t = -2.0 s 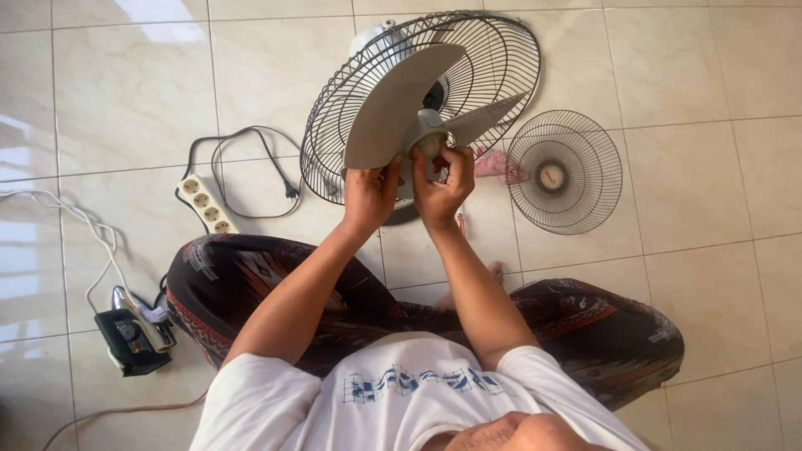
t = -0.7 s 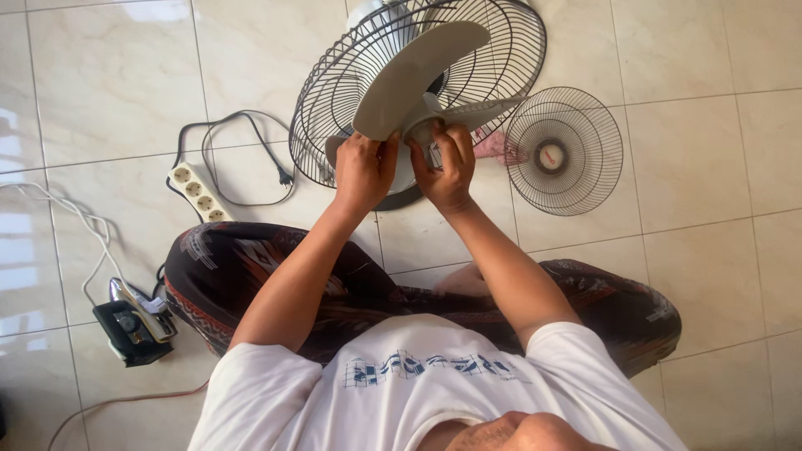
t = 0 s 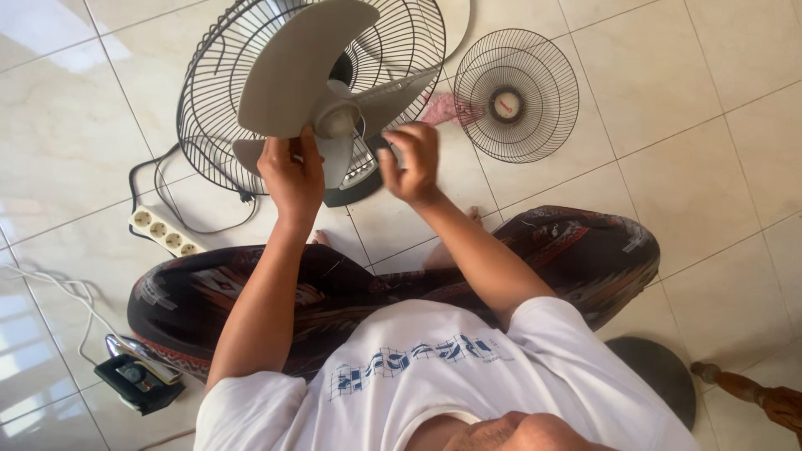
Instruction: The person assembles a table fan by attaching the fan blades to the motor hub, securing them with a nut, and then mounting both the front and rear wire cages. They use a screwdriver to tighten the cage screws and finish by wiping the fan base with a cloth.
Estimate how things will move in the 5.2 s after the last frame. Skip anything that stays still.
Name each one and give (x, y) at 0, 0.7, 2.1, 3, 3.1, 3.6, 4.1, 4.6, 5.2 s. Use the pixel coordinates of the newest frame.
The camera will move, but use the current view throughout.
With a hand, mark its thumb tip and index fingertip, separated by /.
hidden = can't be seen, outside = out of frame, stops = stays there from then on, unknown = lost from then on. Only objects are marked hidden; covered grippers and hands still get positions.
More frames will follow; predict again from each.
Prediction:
white plastic cage rim ring: (401, 15) (401, 15) outside (376, 59) (340, 63) (330, 104) (335, 105) (321, 113) (320, 113)
left hand: (307, 127)/(306, 128) (406, 172)/(391, 185) (434, 169)/(436, 158) (284, 196)/(300, 184) (243, 201)/(260, 192) (215, 182)/(216, 174) (218, 174)/(217, 165) stops
right hand: (384, 145)/(392, 130) (472, 122)/(476, 123) outside (480, 93)/(480, 81) (441, 100)/(443, 87) (436, 99)/(436, 101) (435, 89)/(431, 90) (429, 83)/(432, 90) (423, 83)/(426, 87)

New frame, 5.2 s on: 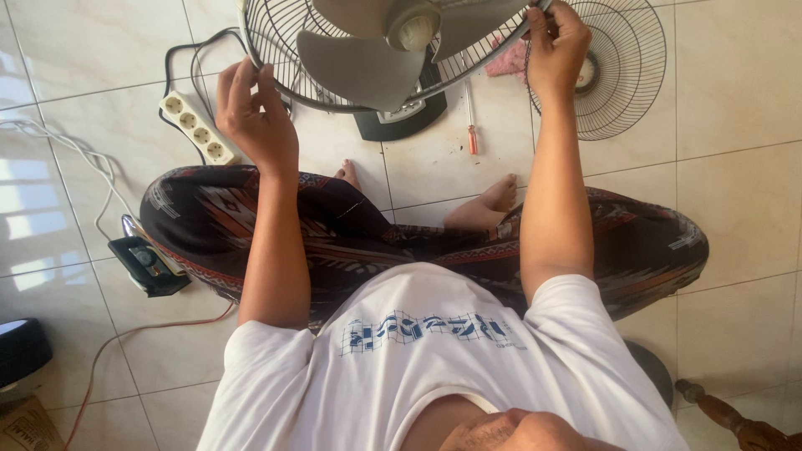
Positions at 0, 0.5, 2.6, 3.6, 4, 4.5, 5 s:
table fan with rear wire cage: (401, 38) (401, 38) (447, 29) (471, 26) (460, 18) (452, 16) (421, 20)
white plastic cage rim ring: (401, 15) (401, 17) (440, 12) (456, 14) (456, 7) (450, 5) outside
left hand: (261, 65)/(263, 57) (260, 65)/(262, 58) outside outside outside outside (254, 98)/(259, 78)
right hand: (529, 6)/(529, 13) (530, 4)/(532, 13) outside outside outside outside outside

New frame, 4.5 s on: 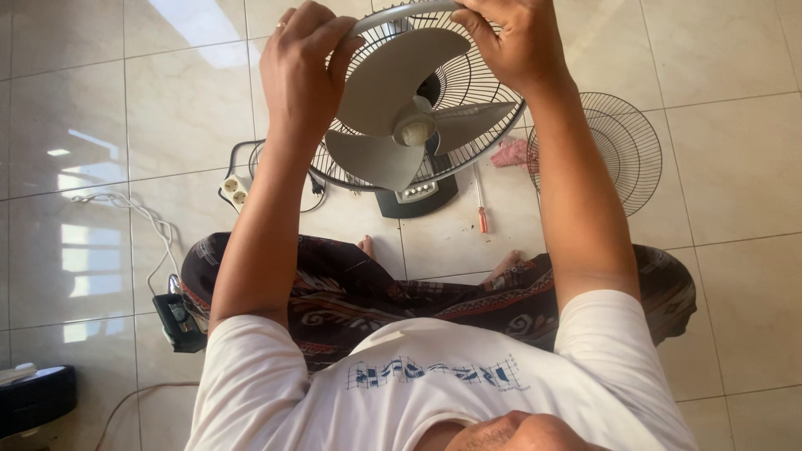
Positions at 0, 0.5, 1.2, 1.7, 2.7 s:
table fan with rear wire cage: (416, 104) (404, 113) (395, 138) (404, 139) (386, 126)
white plastic cage rim ring: (416, 98) (404, 99) (396, 127) (401, 128) (367, 118)
left hand: (362, 34)/(352, 22) (273, 171)/(280, 157) (353, 195)/(346, 186) (359, 200)/(354, 189) (427, 229)/(419, 219)
right hand: (456, 17)/(460, 4) (554, 44)/(550, 33) (479, 145)/(479, 138) (498, 155)/(497, 144) (540, 194)/(539, 195)

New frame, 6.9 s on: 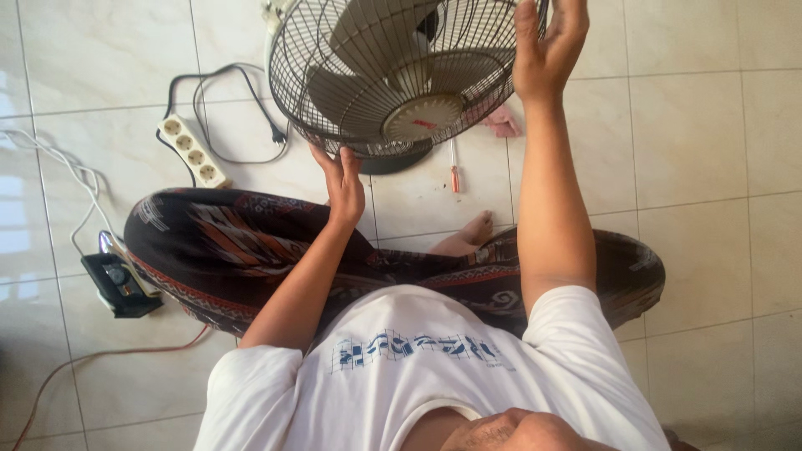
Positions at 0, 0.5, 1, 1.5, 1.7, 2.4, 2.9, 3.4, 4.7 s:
table fan with rear wire cage: (401, 63) (399, 51) (402, 50) (403, 54) (412, 53) (409, 57) (410, 58) (406, 54) (403, 41)
white plastic cage rim ring: (407, 44) (401, 30) (404, 29) (408, 32) (420, 29) (419, 34) (421, 34) (416, 31) (419, 16)
front wire cage with logo cap: (414, 85) (408, 77) (409, 78) (419, 81) (426, 75) (426, 78) (430, 79) (426, 74) (427, 71)
left hand: (344, 149)/(311, 136) (350, 144)/(309, 134) (357, 144)/(311, 141) (363, 143)/(311, 135) (365, 141)/(299, 119) (282, 101)/(284, 80) (291, 103)/(297, 97) (278, 92)/(276, 72) (301, 43)/(290, 30)
right hand: (522, 4)/outside outside outside outside outside outside outside outside outside

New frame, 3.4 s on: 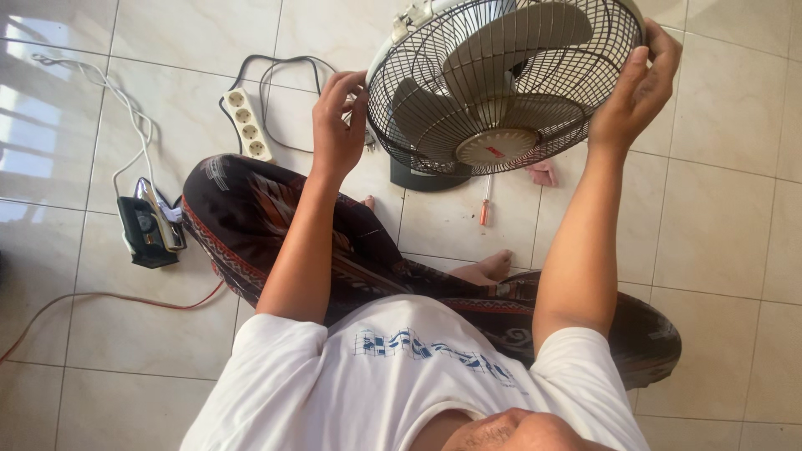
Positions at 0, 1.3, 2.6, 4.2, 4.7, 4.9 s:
table fan with rear wire cage: (489, 85) (492, 73) (500, 86) (487, 88) (497, 91) (506, 85)
white plastic cage rim ring: (504, 68) (512, 55) (503, 68) (489, 76) (505, 88) (516, 84)
front wire cage with logo cap: (501, 106) (505, 103) (497, 110) (480, 116) (490, 125) (496, 119)
left hand: (366, 90)/(371, 73) (406, 53)/(399, 39) (441, 80)/(384, 37) (377, 133)/(358, 127) (393, 117)/(384, 97) (405, 98)/(404, 75)
right hand: (640, 52)/(644, 24) (647, 48)/(646, 26) (636, 86)/(623, 75) (585, 73)/(602, 9) (583, 124)/(629, 64) (582, 127)/(638, 77)

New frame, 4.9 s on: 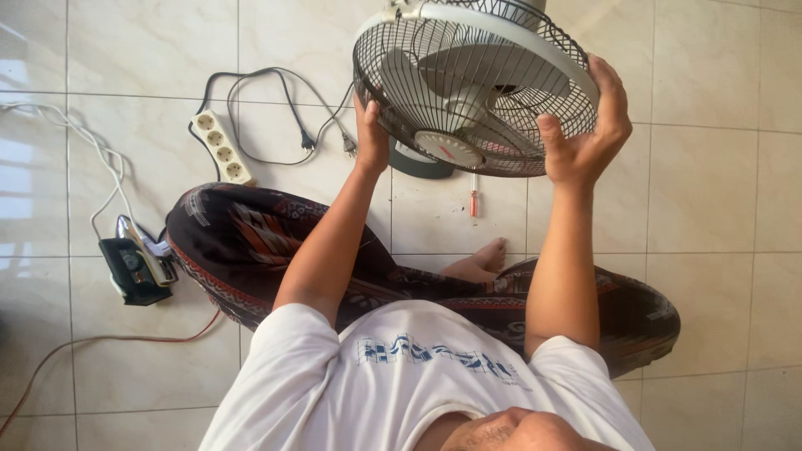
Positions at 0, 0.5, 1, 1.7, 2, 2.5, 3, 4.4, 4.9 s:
table fan with rear wire cage: (466, 80) (473, 72) (493, 77) (487, 66) (476, 56) (458, 35) (462, 30) (462, 39) (455, 38)
white plastic cage rim ring: (476, 78) (487, 68) (511, 77) (506, 56) (502, 45) (509, 38) (513, 26) (522, 48) (522, 48)
front wire cage with logo cap: (461, 115) (473, 104) (502, 116) (505, 93) (536, 76) (558, 49) (561, 42) (561, 69) (561, 69)
orange-handled screwdriver: (474, 195) (474, 195) (474, 195) (474, 195) (474, 195) (474, 195) (474, 195) (496, 203) (588, 119)
left hand: (371, 103)/(368, 78) (369, 78)/(369, 51) (370, 34)/(390, 22) (335, 28)/(376, 26) (366, 106)/(373, 79) (454, 145)/(420, 106) (451, 126)/(418, 87) (450, 29)/(451, 10) outside
right hand: (541, 119)/(592, 61) (537, 105)/(596, 57) (588, 102)/(621, 43) (559, 140)/(573, 110) (585, 65)/(553, 40) outside (555, 37)/(530, 23) (478, 223)/(470, 239) (477, 161)/(493, 175)

